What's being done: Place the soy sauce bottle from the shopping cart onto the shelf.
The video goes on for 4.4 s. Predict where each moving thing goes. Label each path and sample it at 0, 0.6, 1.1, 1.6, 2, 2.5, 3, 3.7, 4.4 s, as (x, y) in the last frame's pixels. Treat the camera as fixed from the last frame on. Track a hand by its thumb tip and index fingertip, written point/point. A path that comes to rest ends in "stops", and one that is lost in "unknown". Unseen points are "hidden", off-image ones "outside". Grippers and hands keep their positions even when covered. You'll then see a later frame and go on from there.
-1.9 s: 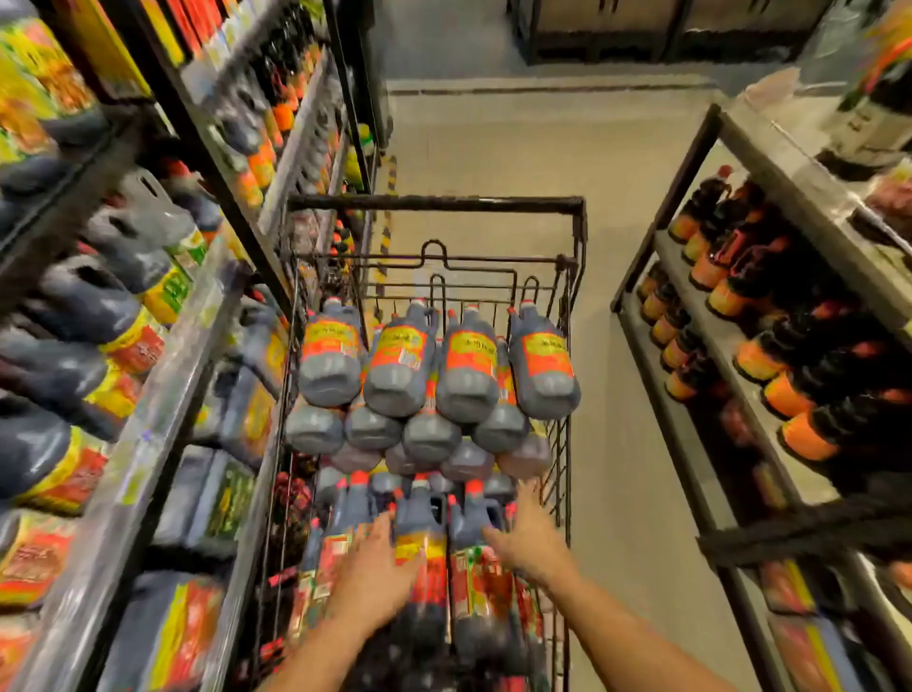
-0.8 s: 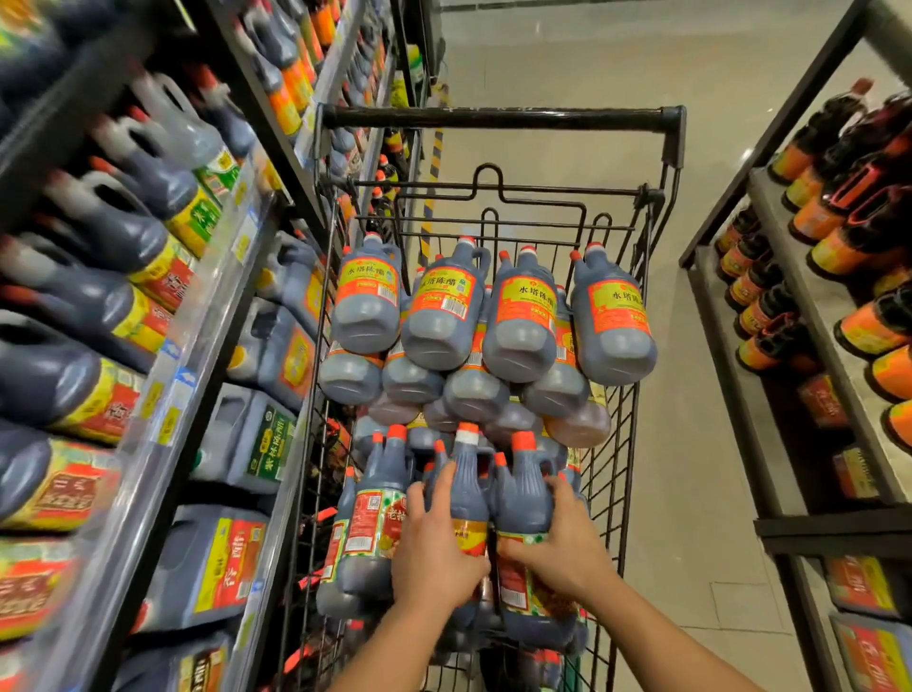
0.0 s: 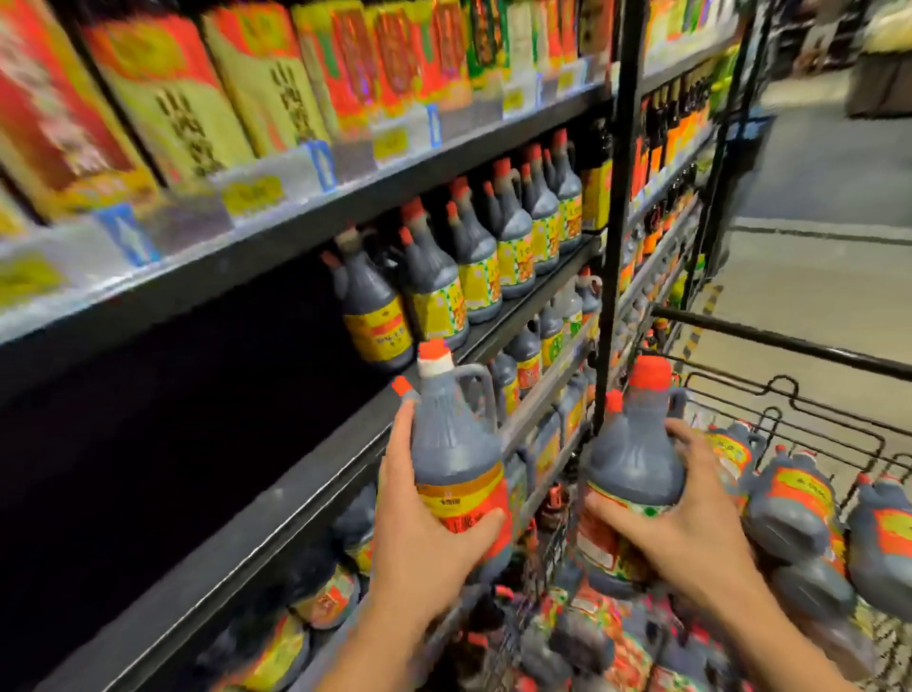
soy sauce bottle with white neck and yellow-red label: (459, 471) (238, 422) (238, 368) (207, 382) (207, 382) (207, 382) (207, 382) hidden hidden
red-capped soy sauce bottle with red-green label: (631, 485) (398, 424) (345, 380) (309, 383) (275, 390) (274, 382) (274, 381) (283, 383) (283, 383)
left hand: (509, 521)/(418, 402) (314, 433)/(186, 378) (298, 386)/(204, 350) (257, 419)/(179, 389) (270, 562)/(240, 517) (268, 560)/(240, 520) (268, 559)/(240, 516) (521, 479)/(503, 443) (647, 629)/(603, 558)
right hand: (588, 504)/(651, 426) (367, 468)/(414, 358) (320, 419)/(355, 328) (277, 416)/(322, 329) (242, 416)/(279, 325) (248, 419)/(280, 327) (250, 426)/(284, 329) (614, 436)/(640, 396) outside

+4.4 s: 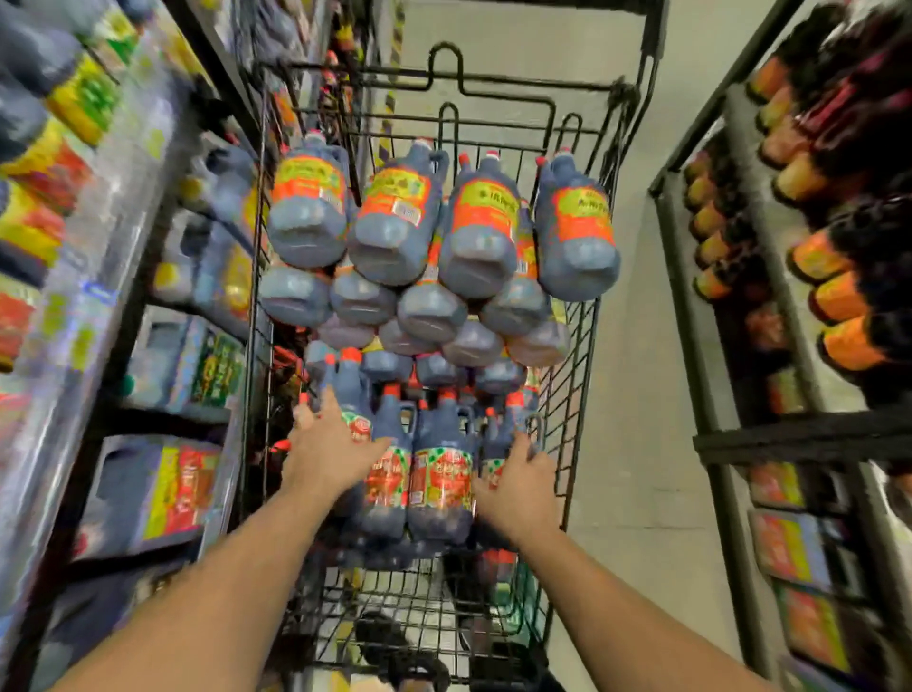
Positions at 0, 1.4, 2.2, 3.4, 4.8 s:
red-capped soy sauce bottle with red-green label: (349, 421) (281, 470) hidden hidden hidden
red-capped soy sauce bottle with red-green label: (503, 454) (489, 465) outside hidden hidden
left hand: (388, 437)/(323, 389) (335, 486)/(250, 423) unknown
right hand: (473, 476)/(517, 439) (459, 483)/(503, 410) outside unknown

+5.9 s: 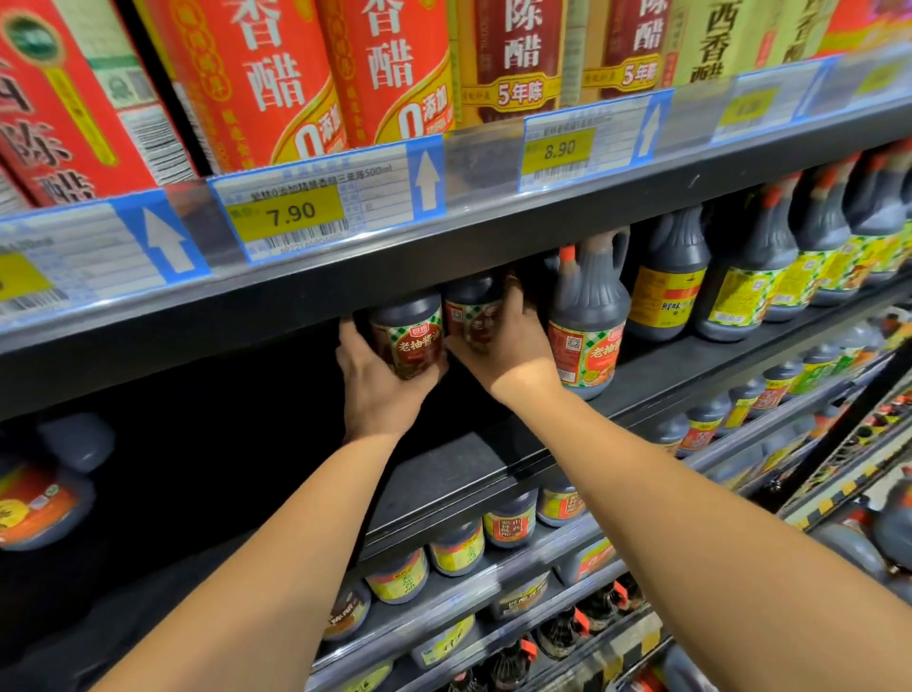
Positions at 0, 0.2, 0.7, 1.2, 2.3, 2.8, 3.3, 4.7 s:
red-capped soy sauce bottle with red-green label: outside outside outside outside outside (837, 609) (780, 441) (424, 362)
red-capped soy sauce bottle with red-green label: outside outside outside outside outside outside outside (521, 347)
left hand: (441, 362)/(352, 309) (484, 393)/(400, 334) (815, 584)/(786, 516) outside outside (904, 682)/(824, 578) (845, 522)/(759, 421) (483, 386)/(372, 352)
right hand: (449, 338)/(511, 276) (503, 374)/(532, 327) outside outside outside outside (887, 556)/outside (482, 383)/(544, 303)

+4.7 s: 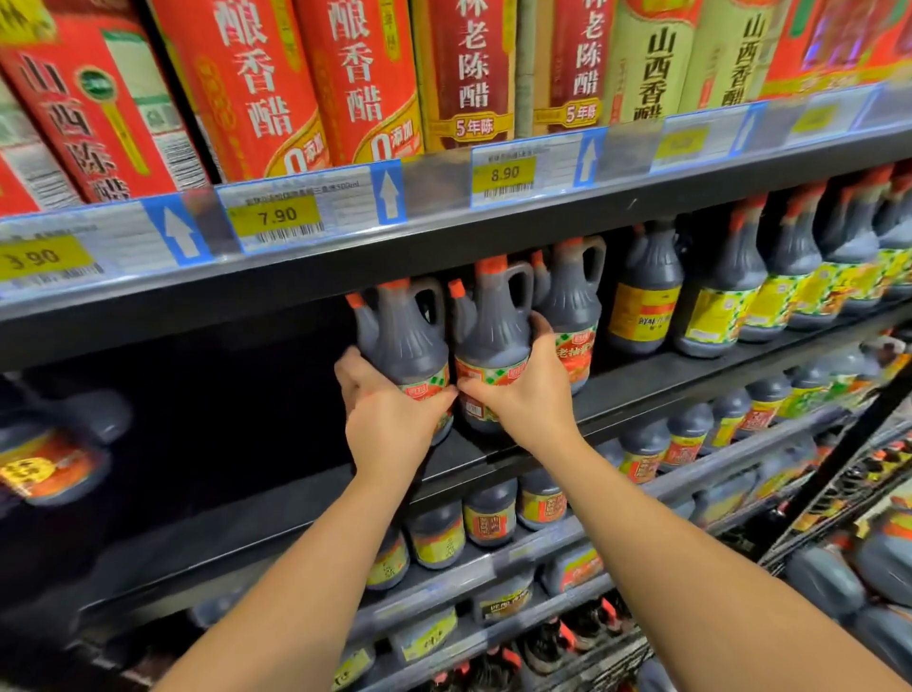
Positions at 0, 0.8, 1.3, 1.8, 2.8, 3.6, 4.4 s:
red-capped soy sauce bottle with red-green label: (682, 672) (682, 672) (682, 672) (682, 672) (694, 672) (693, 686) (709, 638)
left hand: (458, 381)/(361, 344) (477, 383)/(378, 343) (469, 404)/(373, 349) (663, 484)/(625, 421) outside/(698, 635) outside/(693, 653) outside/(709, 604)
right hand: (457, 378)/(520, 309) (472, 369)/(535, 297) (498, 362)/(548, 307) (677, 452)/(731, 424) outside outside outside

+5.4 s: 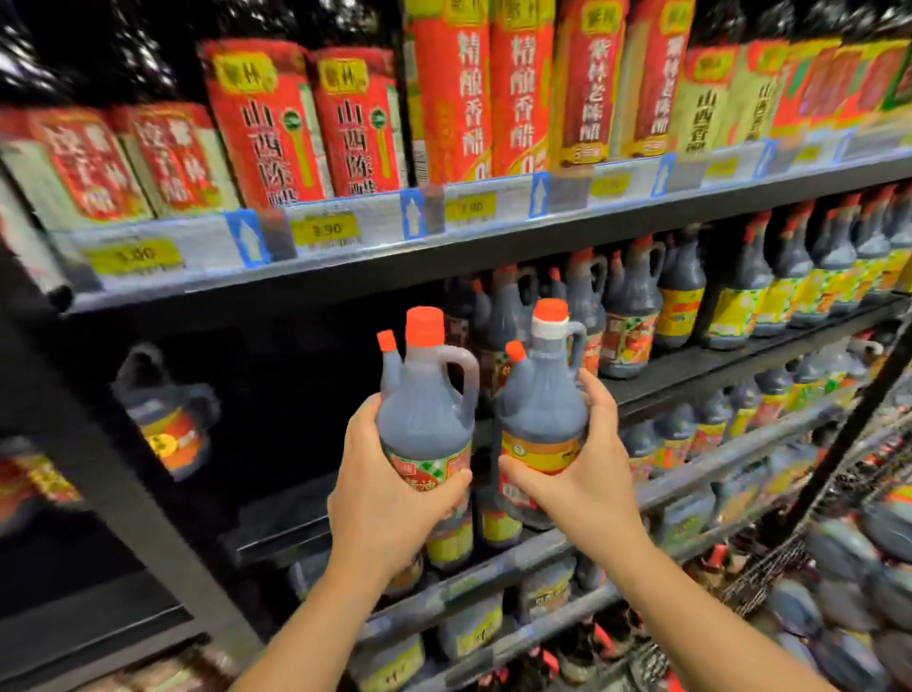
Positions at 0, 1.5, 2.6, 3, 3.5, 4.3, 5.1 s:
red-capped soy sauce bottle with red-green label: (425, 421) (339, 373) (347, 355) (352, 351) (350, 356) hidden hidden
soy sauce bottle with white neck and yellow-red label: (542, 421) (411, 337) (404, 345) (404, 346) (409, 342) hidden hidden
left hand: (475, 473)/(401, 395) (384, 392)/(297, 353) (382, 361)/(304, 344) (379, 364)/(307, 337) (409, 381)/(338, 341) (809, 676)/(775, 616) outside/(738, 685)
right hand: (501, 463)/(569, 372) (388, 361)/(446, 316) (391, 358)/(437, 310) (396, 357)/(439, 310) (439, 389)/(462, 342) outside outside

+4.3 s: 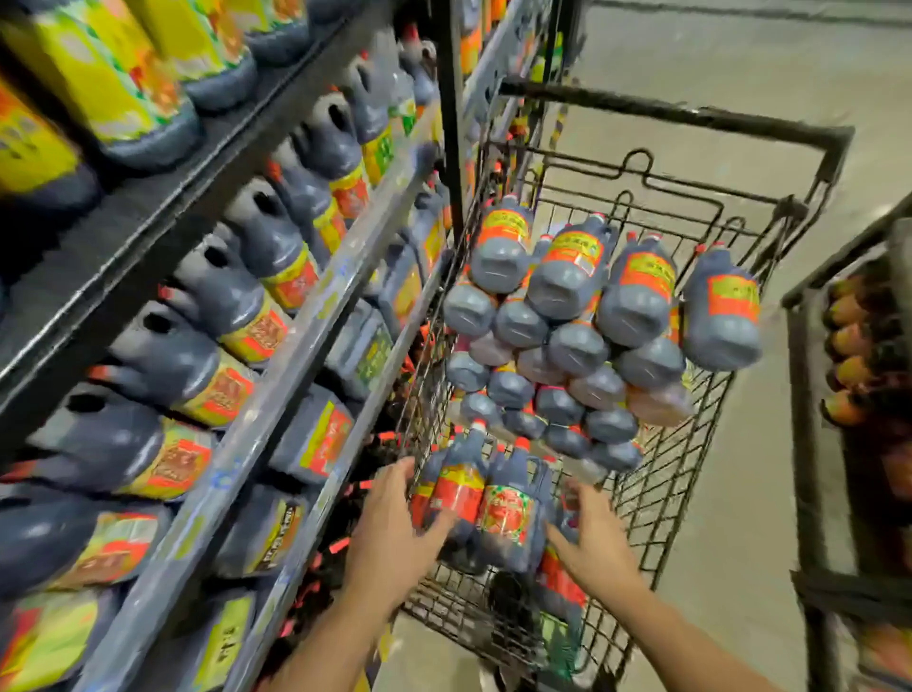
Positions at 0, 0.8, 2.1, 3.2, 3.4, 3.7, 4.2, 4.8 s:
soy sauce bottle with white neck and yellow-red label: (457, 488) (463, 479) (202, 579) hidden hidden hidden hidden hidden
red-capped soy sauce bottle with red-green label: (506, 511) (505, 503) (396, 494) hidden hidden hidden outside outside
left hand: (453, 507)/(418, 459) (486, 489)/(456, 464) (284, 637)/(153, 530) unknown
right hand: (540, 520)/(556, 488) (488, 512)/(523, 497) (364, 594)/(440, 415) unknown

